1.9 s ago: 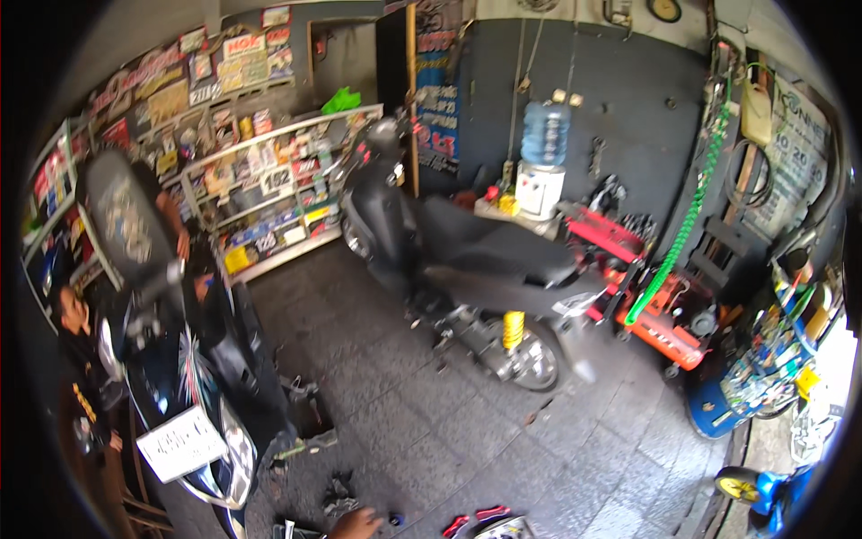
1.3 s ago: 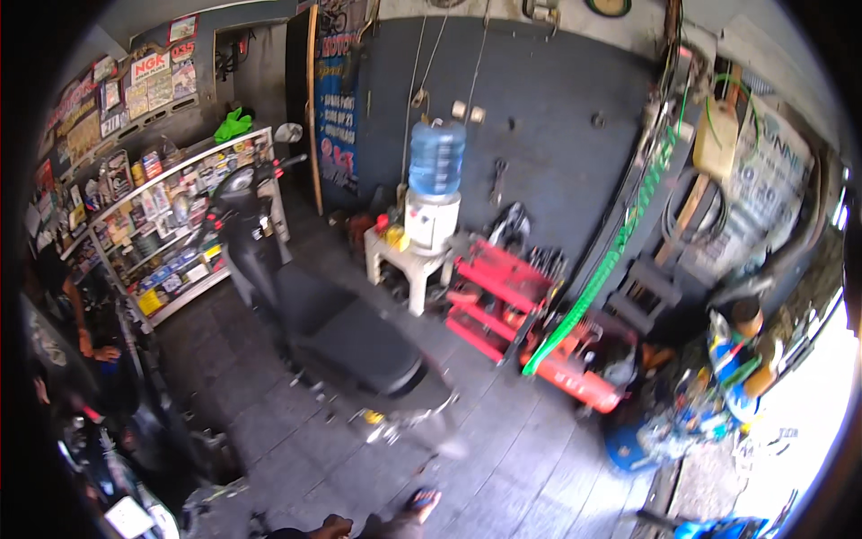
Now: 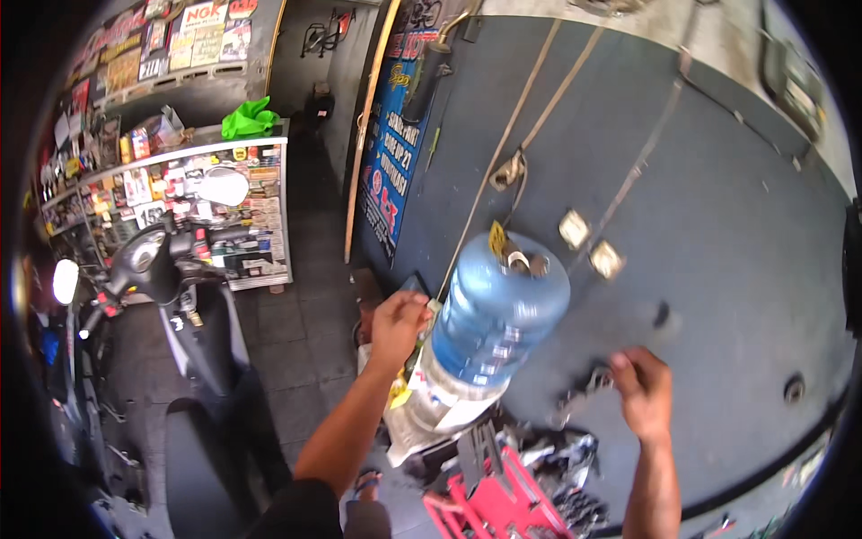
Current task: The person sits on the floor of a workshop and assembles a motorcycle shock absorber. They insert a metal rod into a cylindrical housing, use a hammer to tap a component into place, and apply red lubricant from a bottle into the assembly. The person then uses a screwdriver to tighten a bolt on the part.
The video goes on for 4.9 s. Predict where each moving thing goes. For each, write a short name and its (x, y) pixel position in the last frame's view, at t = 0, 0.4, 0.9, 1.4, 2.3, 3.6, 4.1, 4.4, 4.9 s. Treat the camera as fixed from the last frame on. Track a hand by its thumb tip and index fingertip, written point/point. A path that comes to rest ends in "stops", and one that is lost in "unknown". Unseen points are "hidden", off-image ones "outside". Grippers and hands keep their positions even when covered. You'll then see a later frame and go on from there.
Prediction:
left hand: (419, 298)/(425, 301) (499, 175)/(505, 194) (503, 179)/(506, 198) (338, 364)/(344, 376) outside outside (371, 505)/(367, 506) (391, 414)/(383, 398) (390, 415)/(388, 415)
right hand: (615, 357)/(614, 368) (510, 178)/(529, 203) (516, 195)/(533, 211) (610, 345)/(583, 340) outside outside outside outside outside

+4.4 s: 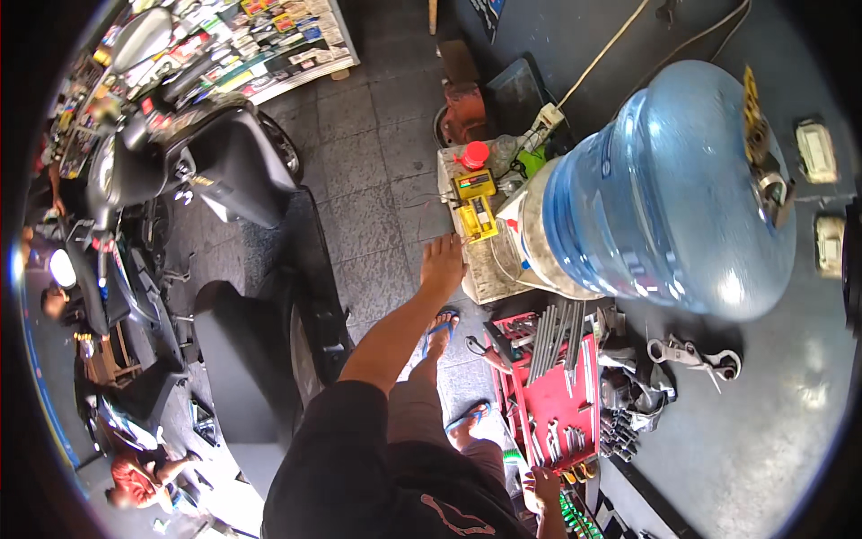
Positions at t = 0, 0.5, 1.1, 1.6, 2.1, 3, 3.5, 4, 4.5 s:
left hand: (462, 259)/(455, 236) (462, 253)/(459, 252) (455, 260)/(450, 255) (458, 262)/(454, 253) (458, 255)/(458, 250) (461, 250)/(461, 242) (450, 348)/(443, 337) (445, 437)/(436, 431) (406, 505)/(404, 506)
right hand: (532, 468)/(529, 469) (534, 452)/(531, 454) (540, 444)/(535, 448) (535, 449)/(529, 453) (535, 450)/(528, 452) (537, 444)/(532, 445) (545, 440)/(544, 436) (537, 468)/(540, 466) (504, 457)/(507, 458)

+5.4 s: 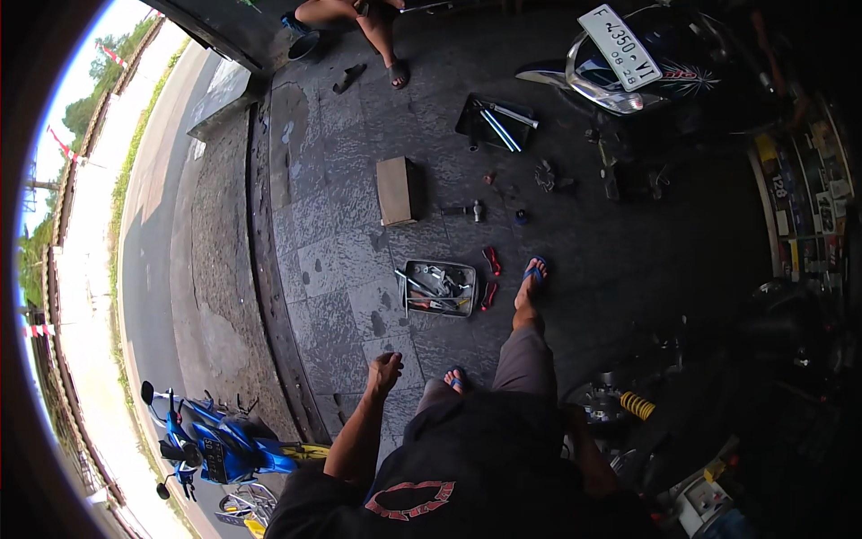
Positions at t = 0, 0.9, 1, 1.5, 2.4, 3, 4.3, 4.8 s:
left hand: (396, 353)/(397, 357) (402, 83)/(393, 86) (423, 72)/(418, 75) (462, 170)/(462, 174) (457, 126)/(459, 126) (454, 148)/(461, 144) (468, 144)/(472, 141) (472, 143)/(479, 137)
right hand: (554, 414)/(556, 408) (467, 317)/(466, 314) (428, 301)/(424, 297) (442, 216)/(436, 215) (466, 183)/(479, 190) (465, 205)/(473, 208) (507, 226)/(515, 234) (520, 229)/(529, 237)

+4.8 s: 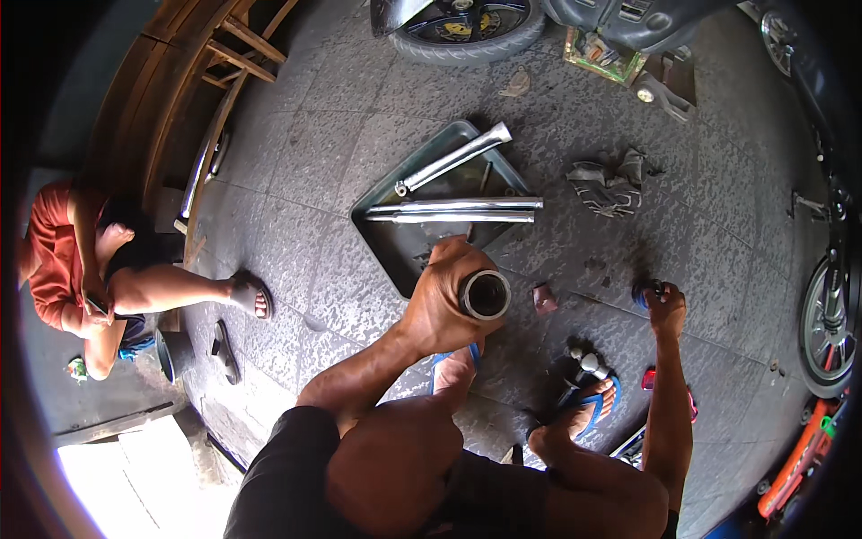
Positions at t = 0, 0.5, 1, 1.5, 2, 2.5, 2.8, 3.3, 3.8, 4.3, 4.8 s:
silver fork outer tube: (482, 295) (493, 302) (516, 286) (567, 317) (571, 320) (584, 326) (584, 320) (584, 311) (581, 315) (598, 324) (599, 312)
ball-peen hammer: (580, 375) (580, 375) (580, 375) (580, 375) (580, 375) (580, 375) (580, 375) (583, 369) (652, 361) (650, 361) (638, 406)
black rubber seal ring: (655, 290) (680, 282) (679, 291) (586, 323) (576, 323) (585, 330) (582, 325) (577, 316) (575, 320) (591, 331) (589, 319)
left hand: (495, 313)/(493, 285) (522, 318)/(519, 302) (552, 305)/(545, 292) (575, 338)/(583, 306) (584, 361)/(590, 307) (593, 351)/(594, 315) (594, 357)/(599, 328) (586, 349)/(583, 303) (584, 334)/(582, 308) (594, 345)/(593, 324) (592, 335)/(593, 312)
right hand: (648, 292)/(664, 284) (669, 293)/(687, 272) (666, 316)/(685, 272) (584, 351)/(596, 300) (575, 351)/(591, 303) (574, 345)/(607, 267) (562, 276)/(629, 230) (560, 381)/(587, 381) (629, 402)/(631, 389) (622, 403)/(633, 391) (602, 426)/(609, 415)

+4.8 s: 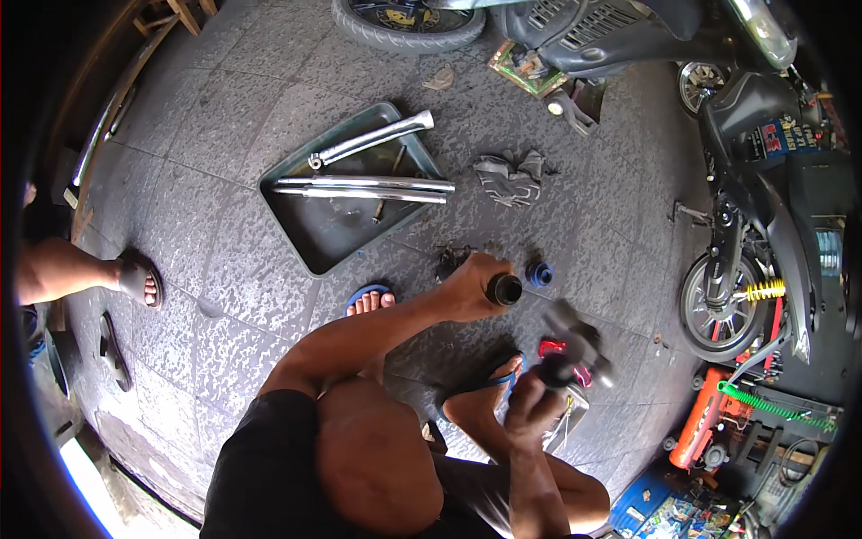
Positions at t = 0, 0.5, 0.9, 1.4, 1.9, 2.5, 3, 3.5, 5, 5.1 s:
silver fork outer tube: (501, 288) (429, 242) (379, 248) (386, 282) (376, 282) (281, 299) (303, 278) (326, 257) stops
silver fork outer tube: (373, 139) (373, 139) (373, 139) (371, 140) (367, 115) (249, 170) (312, 201) (461, 251) (498, 289) (499, 290)
ball-peen hammer: (568, 353) (509, 349) (486, 340) (471, 338) (478, 337) stops
black rubber seal ring: (506, 288) (425, 231) hidden hidden hidden hidden hidden hidden hidden hidden
left hand: (505, 304)/(507, 284) (442, 254)/(434, 235) (351, 219)/(334, 219) (403, 148)/(396, 122) (384, 125)/(383, 99) (279, 173)/(278, 144) (399, 203)/(386, 180) (488, 270)/(486, 259) (513, 310)/(512, 277) (514, 311)/(512, 277)
right hand: (536, 376)/(536, 370) (499, 369)/(491, 380) (472, 363)/(482, 366) (445, 365)/(471, 359) (374, 289)/(377, 266) (287, 291)/(285, 279) (313, 289)/(312, 276) (520, 329)/(533, 319) (539, 304)/(562, 281) (540, 309)/(562, 287)

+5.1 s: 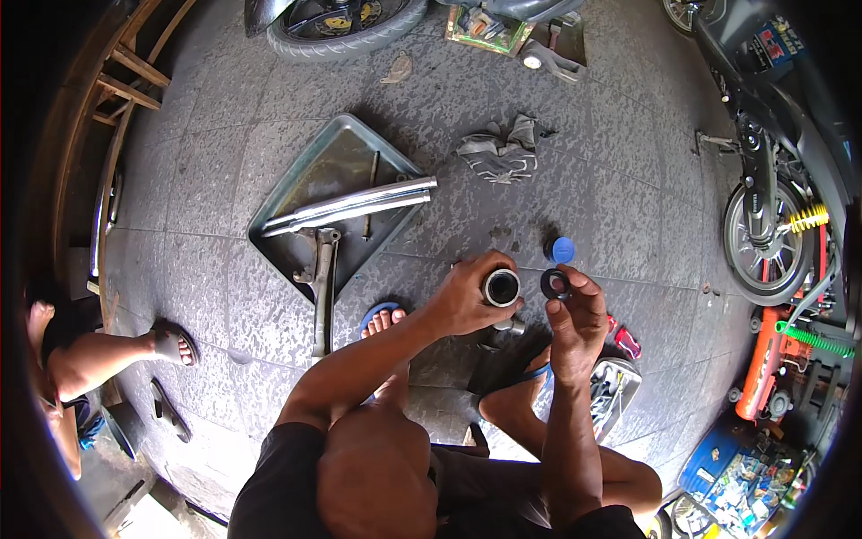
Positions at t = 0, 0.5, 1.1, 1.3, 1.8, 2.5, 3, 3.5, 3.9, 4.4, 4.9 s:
silver fork outer tube: (501, 288) (505, 290) (506, 282) (504, 283) (498, 283) (507, 286) (515, 281) (516, 283) (515, 292) (489, 288) (554, 297)
ball-peen hammer: (502, 334) (502, 334) (502, 334) (501, 340) (599, 330) (572, 294) (547, 342) (585, 354) (604, 318) (606, 289) (612, 289)
black rubber seal ring: (555, 284) (512, 290) (510, 280) (508, 281) (503, 283) (512, 286) (520, 281) (519, 281) (520, 291) (490, 285) (559, 294)
left hand: (521, 309)/(512, 272) (519, 306)/(518, 273) (514, 302)/(512, 257) (510, 305)/(513, 260) (499, 303)/(503, 260) (509, 311)/(507, 251) (523, 300)/(520, 260) (518, 299)/(518, 265) (516, 303)/(518, 272) (513, 307)/(505, 268) (557, 323)/(555, 265)
right hand: (547, 306)/(570, 274) (502, 313)/(526, 282) (523, 317)/(542, 313) (474, 351)/(499, 350) (578, 378)/(585, 355) (568, 334)/(569, 329) (539, 382)/(564, 362) (557, 370)/(551, 366) (570, 346)/(573, 340) (595, 300)/(602, 311) (514, 304)/(528, 287)

